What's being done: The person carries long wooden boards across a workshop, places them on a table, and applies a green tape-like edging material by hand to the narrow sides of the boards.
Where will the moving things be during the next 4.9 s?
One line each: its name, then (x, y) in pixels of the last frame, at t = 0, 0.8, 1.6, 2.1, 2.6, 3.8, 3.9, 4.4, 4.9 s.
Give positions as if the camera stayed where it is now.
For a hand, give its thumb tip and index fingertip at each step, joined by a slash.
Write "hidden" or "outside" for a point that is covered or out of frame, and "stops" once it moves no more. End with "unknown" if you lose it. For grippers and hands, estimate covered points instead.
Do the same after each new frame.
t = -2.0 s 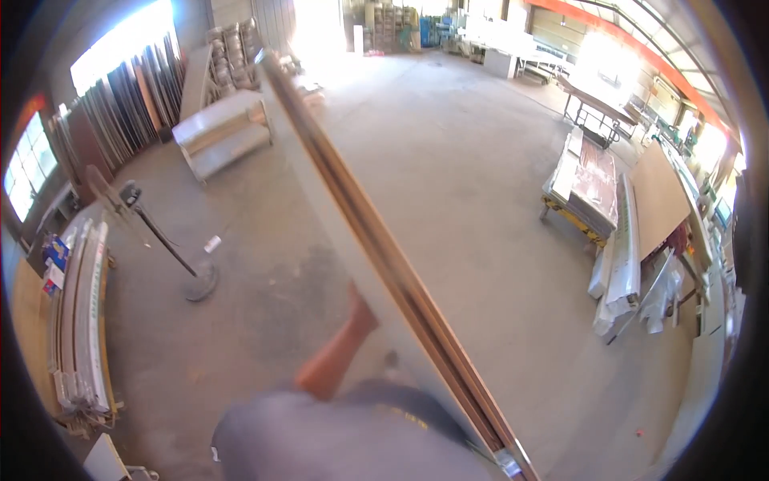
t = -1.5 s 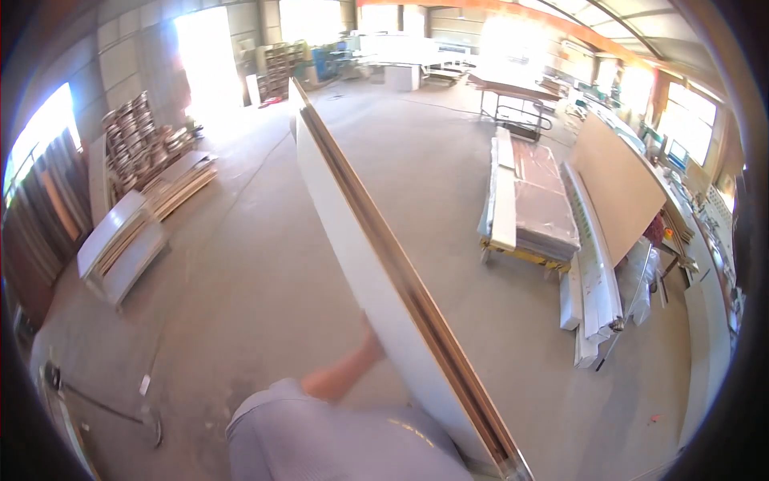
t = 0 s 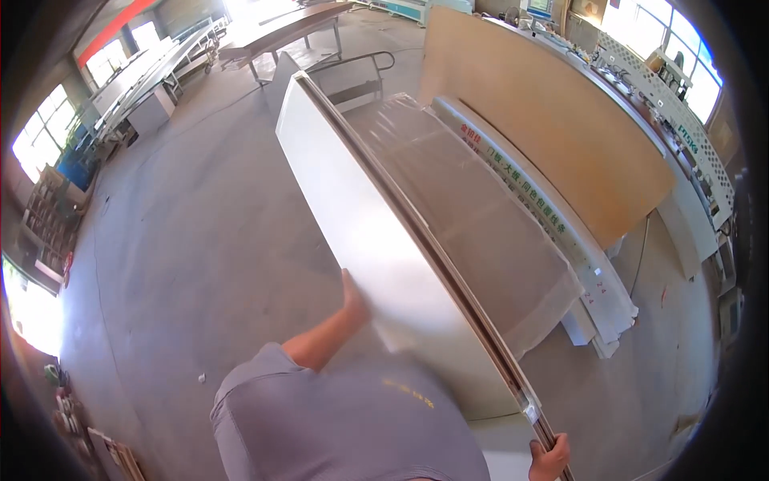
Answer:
taped bundle of white-faced boards: (427, 295) (346, 156) (326, 64) (247, 61) (349, 202) (387, 212) (394, 212) (414, 221) (426, 224)
left hand: (343, 268)/(369, 265) (308, 135)/(331, 135) (224, 118)/(243, 111) (210, 103)/(230, 92) (320, 142)/(332, 139) (422, 167)/(420, 169) (427, 173)/(426, 175) (422, 168)/(419, 166) (432, 170)/(427, 164)
right hand: (533, 444)/(551, 441) (390, 356)/(416, 376) (290, 196)/(304, 195) outside (422, 293)/(447, 295) (445, 289)/(444, 291) (445, 280)/(447, 280) (447, 270)/(446, 268) (460, 263)/(456, 263)

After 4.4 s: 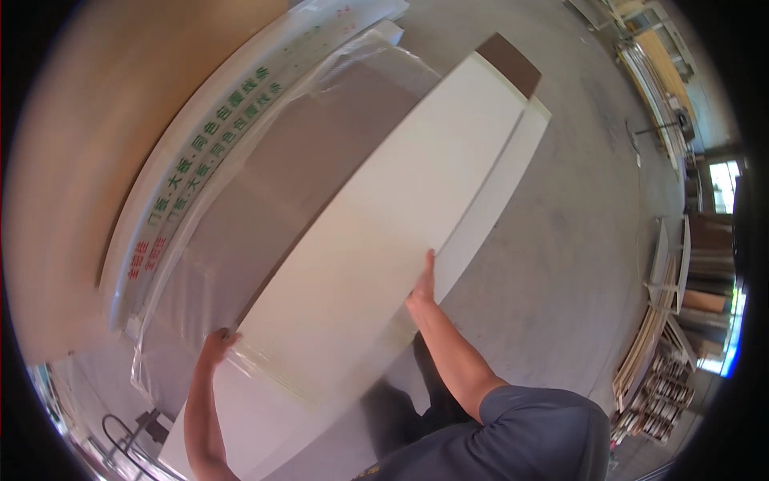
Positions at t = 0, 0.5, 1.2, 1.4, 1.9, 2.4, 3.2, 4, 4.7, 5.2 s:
taped bundle of white-faced boards: (330, 313) (320, 290) (328, 285) (328, 285) (303, 299) (328, 264) (328, 264) hidden hidden hidden
left hand: (240, 335)/(231, 336) (225, 310)/(218, 320) (220, 324)/(201, 310) (260, 317)/(235, 309) (257, 305)/(230, 301) (280, 340)/(251, 336) (601, 180)/(597, 181) (689, 67)/(694, 67) (638, 53)/(637, 54) (634, 36)/(632, 31)
right hand: (433, 249)/(410, 246) (403, 227)/(385, 230) (397, 274)/(409, 280) (388, 255)/(392, 244) (307, 248)/(285, 222) (500, 346)/(503, 324) (569, 232)/(562, 232) (611, 168)/(609, 169) (627, 112)/(625, 114) (626, 45)/(620, 44)

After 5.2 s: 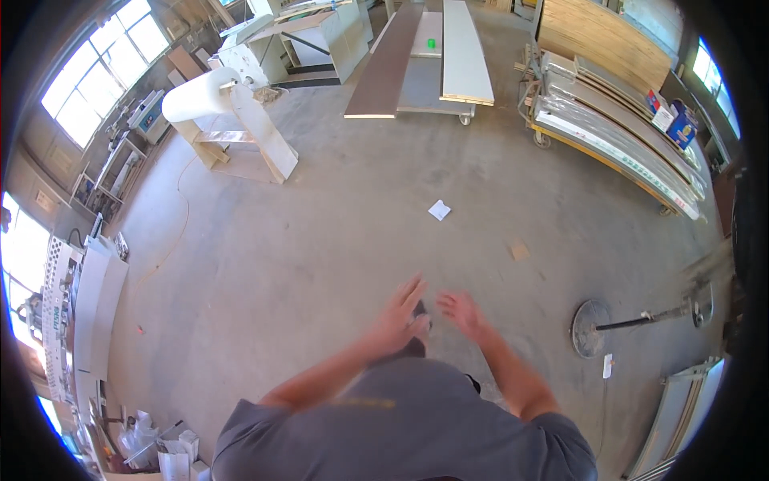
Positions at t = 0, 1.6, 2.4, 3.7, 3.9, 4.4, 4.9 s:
left hand: (425, 323)/(423, 287) (406, 48)/(404, 42) (382, 105)/(384, 114) (419, 40)/(425, 35) (422, 31)/(427, 28) (423, 12)/(423, 9) (382, 26)/(381, 30)
right hand: (456, 300)/(443, 297) (373, 141)/(371, 143) (389, 112)/(403, 121) (412, 52)/(423, 50) (416, 41)/(426, 39) (421, 25)/(430, 23) (421, 7)/(429, 5)

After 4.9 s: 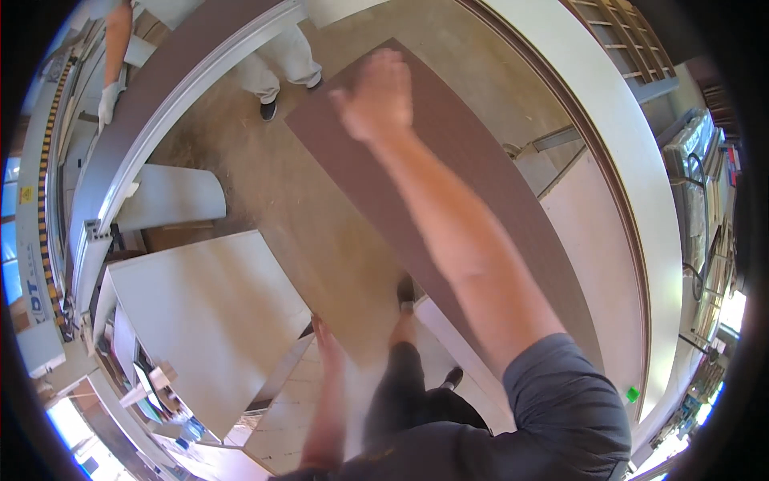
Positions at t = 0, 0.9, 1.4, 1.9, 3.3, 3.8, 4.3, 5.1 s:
left hand: (322, 321)/(315, 310) (370, 132)/(349, 94) (521, 388)/(542, 373) (593, 410)/(602, 397) (628, 431)/(632, 424) (647, 398)/(644, 398) (644, 392)/(640, 399) (616, 390)/(604, 402)
right hand: (344, 96)/(379, 60) (434, 233)/(470, 199) outside outside (609, 452)/(606, 451) (666, 371)/(663, 367) (686, 351)/(684, 346) (670, 351)/(664, 349)

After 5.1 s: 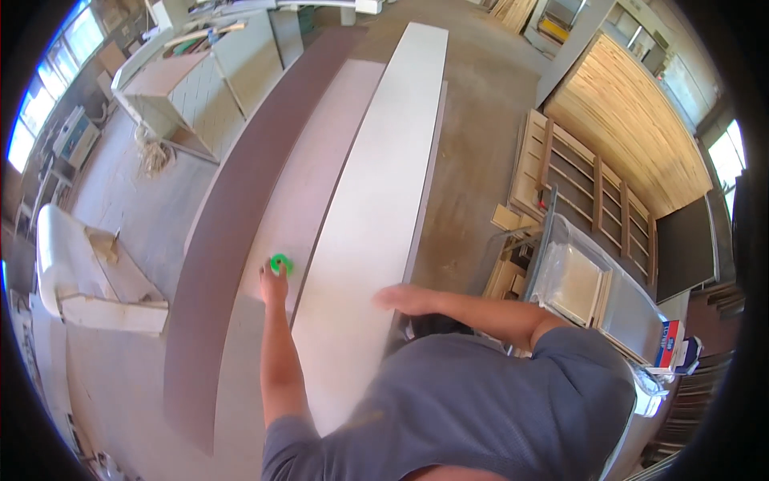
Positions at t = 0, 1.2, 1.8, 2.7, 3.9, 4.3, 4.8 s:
long board with one white and one brown face: (367, 216) (371, 171) (372, 181) (388, 213) (348, 211) (355, 222) (373, 252)
green tape roll: (280, 265) (424, 217) (432, 222) (454, 230) hidden (344, 160) (391, 173)
left hand: (284, 269)/(265, 260) (376, 336)/(344, 319) (330, 302)/(305, 302) (393, 365)/(373, 344) (289, 297)/(280, 312) (279, 313)/(275, 324) (293, 325)/(267, 332)
right hand: (378, 306)/(373, 305) (410, 214)/(412, 217) (416, 218)/(416, 223) (432, 223)/(441, 234) (338, 152)/(318, 142) (335, 180)/(325, 175) (368, 178)/(367, 179)

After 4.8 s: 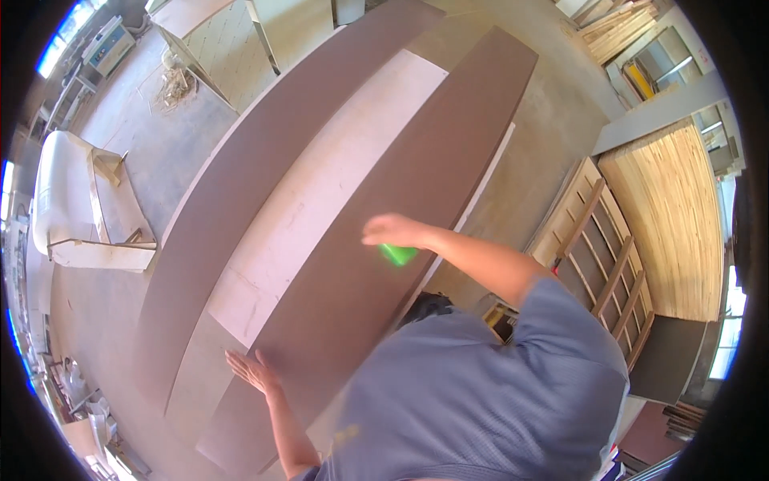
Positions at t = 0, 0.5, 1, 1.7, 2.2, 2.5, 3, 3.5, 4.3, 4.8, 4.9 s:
long board with one white and one brown face: (367, 271) (431, 168) stops
green tape roll: (398, 251) (526, 280) (582, 205) (488, 104) (445, 158) (448, 157) (427, 204) (425, 198) (434, 191) (425, 218) (424, 217)
left hand: (257, 351)/(231, 351) (340, 261)/(306, 256) (465, 112)/(437, 97) (501, 103)/(485, 105) (446, 145)/(438, 159) (449, 144)/(437, 156) (424, 192)/(408, 203) (426, 183)/(413, 198) (433, 181)/(417, 187) (421, 206)/(406, 211) (422, 208)/(408, 216)
right hand: (370, 241)/(371, 235) (523, 259)/(515, 269) (579, 187)/(568, 193) (494, 84)/(478, 77) (453, 98)/(422, 82) (461, 90)/(442, 68) (492, 115)/(472, 105) (481, 114)/(465, 112) (497, 158)/(474, 155) (448, 179)/(418, 164) (450, 169)/(423, 150)

